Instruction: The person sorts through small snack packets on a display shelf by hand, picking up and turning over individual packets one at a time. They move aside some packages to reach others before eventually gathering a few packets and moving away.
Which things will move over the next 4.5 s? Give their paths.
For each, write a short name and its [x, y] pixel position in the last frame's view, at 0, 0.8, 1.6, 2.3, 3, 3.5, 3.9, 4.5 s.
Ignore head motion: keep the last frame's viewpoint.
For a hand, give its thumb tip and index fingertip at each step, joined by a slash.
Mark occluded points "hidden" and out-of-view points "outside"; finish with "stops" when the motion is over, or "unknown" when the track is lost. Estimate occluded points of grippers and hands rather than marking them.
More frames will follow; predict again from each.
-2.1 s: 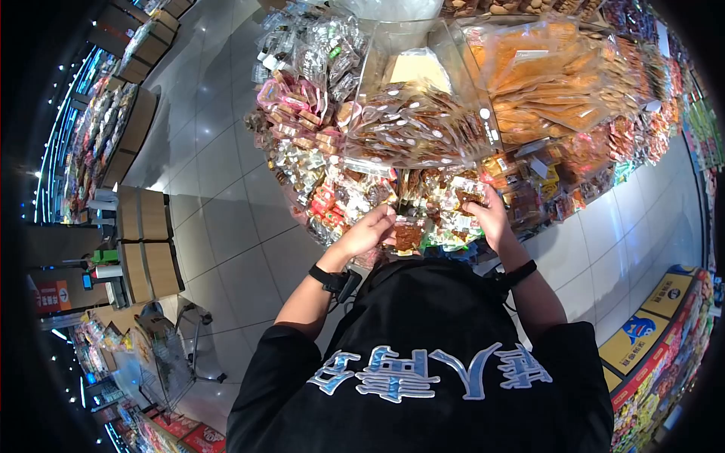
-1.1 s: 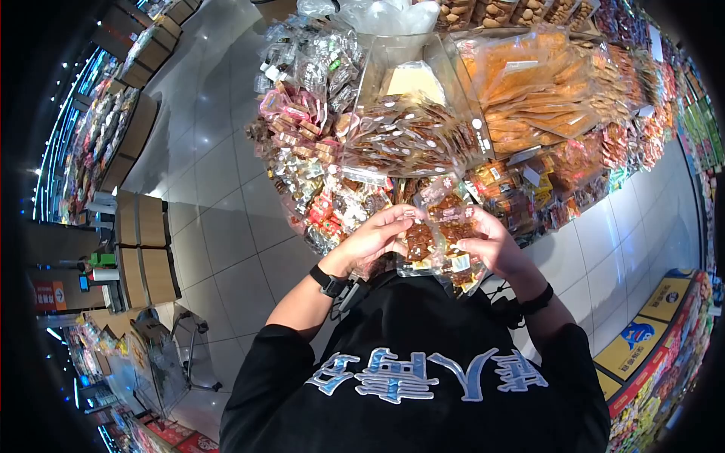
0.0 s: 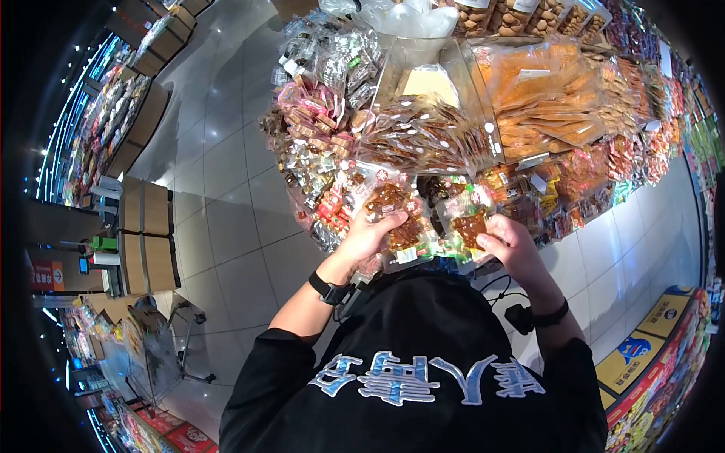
stack of clear brown snack packets: [393, 215] [405, 205] [380, 189] [413, 237] [408, 243] [396, 225] [390, 231] [386, 228]
bunch of clear brown snack packets: [469, 228] [443, 219] [440, 236] [432, 215] [435, 229] [455, 201] [408, 65] [390, 90]
left hand: [403, 215]/[404, 189] [426, 222]/[414, 182] [389, 188]/[398, 177] [423, 242]/[433, 224] [418, 237]/[432, 220] [407, 226]/[421, 207] [397, 231]/[409, 219] [394, 230]/[406, 212]
right hand: [478, 236]/[478, 236] [431, 239]/[448, 193] [445, 239]/[447, 217] [432, 233]/[458, 202] [432, 248]/[438, 212] [442, 223]/[455, 177] [409, 71]/[412, 49] [377, 108]/[391, 74]

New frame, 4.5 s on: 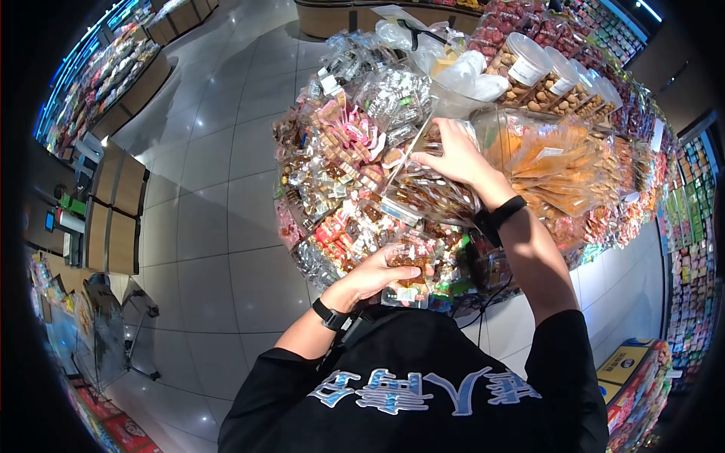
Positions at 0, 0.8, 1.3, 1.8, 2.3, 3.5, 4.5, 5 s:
stack of clear brown snack packets: [408, 267] [421, 241] [498, 187] [465, 138] [466, 142] [469, 141] hidden hidden
left hand: [417, 270]/[427, 255] [427, 255]/[433, 221] [460, 226]/[453, 189] [455, 160]/[456, 144] [453, 167]/[455, 142] [462, 156]/[455, 141] [404, 279]/[408, 276] [412, 273]/[408, 263]
right hand: [418, 152]/[434, 122] [440, 197]/[442, 162] [517, 188]/[516, 163] [486, 164]/[480, 140] [473, 165]/[473, 150] [489, 151]/[486, 140] [415, 233]/[425, 233] [452, 272]/[447, 270]

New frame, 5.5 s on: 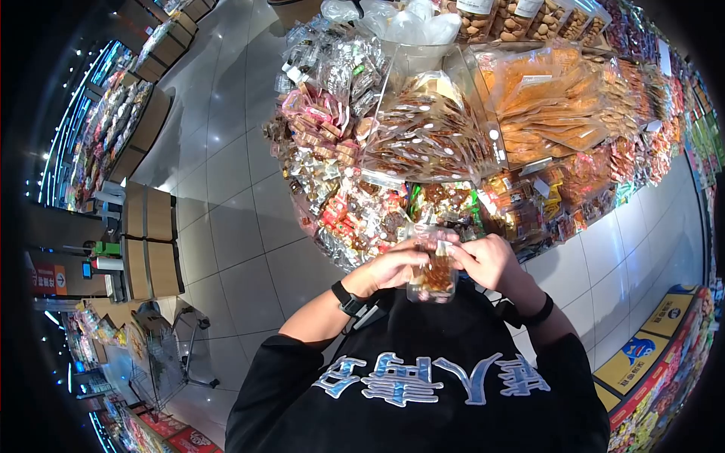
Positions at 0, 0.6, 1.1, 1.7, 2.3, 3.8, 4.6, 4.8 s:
small clear packets of brown snack: [434, 270] [446, 282] [461, 249] [456, 53] [412, 89] hidden hidden hidden
left hand: [427, 257]/[454, 240] [434, 305]/[456, 292] [418, 279]/[445, 235] [440, 109]/[416, 85] [402, 122]/[394, 112] [381, 140]/[370, 108] [333, 236]/[326, 217] [319, 259]/[313, 243]
right hand: [454, 253]/[466, 259] [452, 286]/[451, 271] [478, 247]/[472, 217] [448, 58]/[461, 37] [417, 89]/[409, 75] [457, 104]/[460, 99] [444, 68]/[443, 53] [477, 135]/[467, 111]

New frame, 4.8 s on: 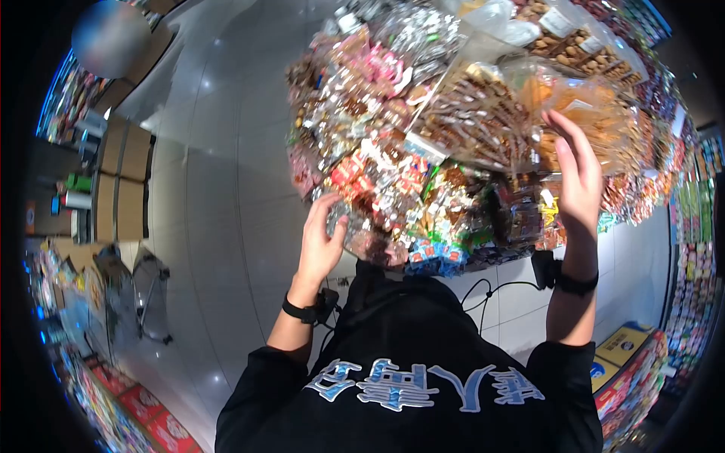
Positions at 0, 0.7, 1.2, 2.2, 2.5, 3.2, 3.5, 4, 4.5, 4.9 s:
clear brown snack packet: hidden [341, 282] [341, 282] [341, 282] [342, 288] [348, 307] [331, 375] [397, 360] [413, 296] [370, 246]
left hand: [343, 218]/[339, 199] [329, 380]/[317, 370] outside [266, 365]/[265, 359] [283, 338]/[281, 333] [270, 379]/[269, 370] [301, 380]/[305, 373] [401, 359]/[401, 350] [418, 281]/[418, 278] [374, 230]/[365, 234]
right hand: [559, 138]/[551, 114] [510, 279]/[500, 261] [387, 329]/[382, 320] [347, 294]/[350, 291] [342, 285]/[342, 275] [347, 312]/[353, 309] [343, 379]/[339, 375] [412, 357]/[401, 344] [458, 270]/[461, 240] [450, 191]/[477, 189]

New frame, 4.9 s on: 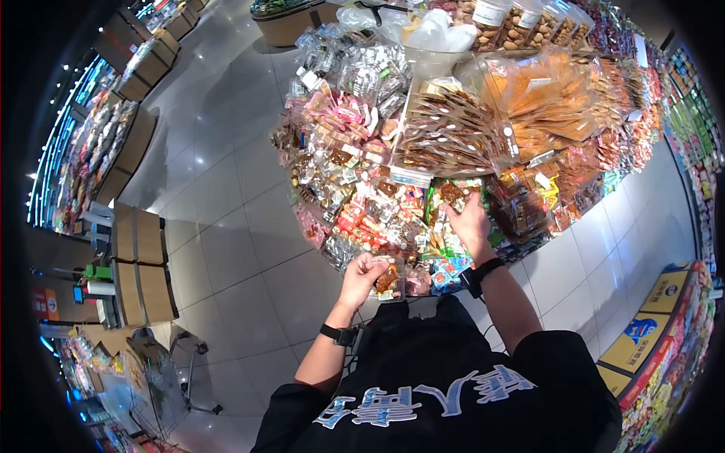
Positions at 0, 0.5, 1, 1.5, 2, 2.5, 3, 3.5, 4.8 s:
clear brown snack packet: [386, 277] [360, 263] [380, 255] [462, 243] [482, 236] [455, 231] [428, 238] [404, 238] [422, 169]
clear brown snack packet: [454, 196] [447, 194] [484, 194] [489, 207] [515, 200] [505, 201] [472, 223] [474, 65] hidden
left hand: [386, 263]/[379, 268] [358, 247]/[359, 244] [376, 237]/[386, 240] [458, 226]/[465, 221] [491, 237]/[485, 218] [464, 231]/[465, 207] [437, 240]/[454, 216] [411, 235]/[424, 211] [428, 170]/[413, 144]
right hand: [447, 207]/[472, 197] [437, 202]/[467, 182] [470, 204]/[499, 186] [479, 229]/[507, 192] [515, 207]/[520, 192] [508, 205]/[515, 196] [479, 234]/[470, 219] [473, 74]/[474, 56] [436, 187]/[451, 145]

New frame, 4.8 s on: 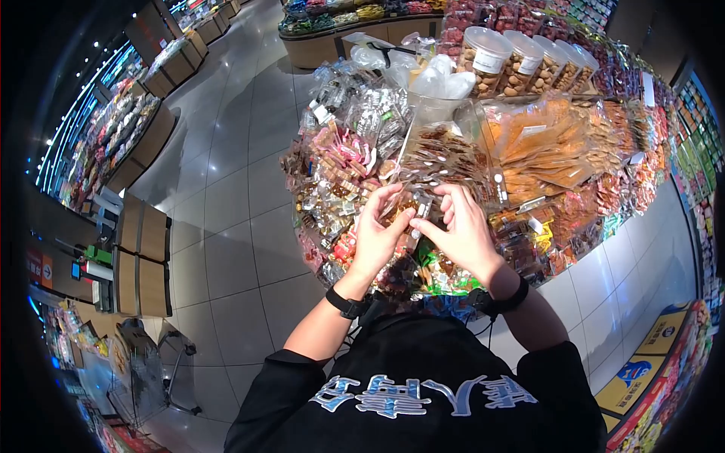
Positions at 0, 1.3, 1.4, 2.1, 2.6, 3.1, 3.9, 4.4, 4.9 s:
clear brown snack packet: [406, 212] [431, 221] [436, 218] [440, 197] [438, 127] [439, 130] hidden hidden hidden
left hand: [412, 213]/[401, 187] [428, 221]/[427, 201] [434, 227]/[433, 211] [430, 204]/[421, 187] [429, 203]/[419, 171] [430, 201]/[421, 169] [387, 258]/[390, 256] [444, 280]/[445, 256] [443, 278]/[446, 255]
right hand: [417, 229]/[436, 191] [441, 210]/[444, 203] [443, 205]/[448, 203] [445, 199]/[448, 187] [449, 127]/[450, 123] [446, 132]/[449, 130] [485, 248]/[482, 241] [467, 261]/[484, 250] [453, 253]/[458, 251]

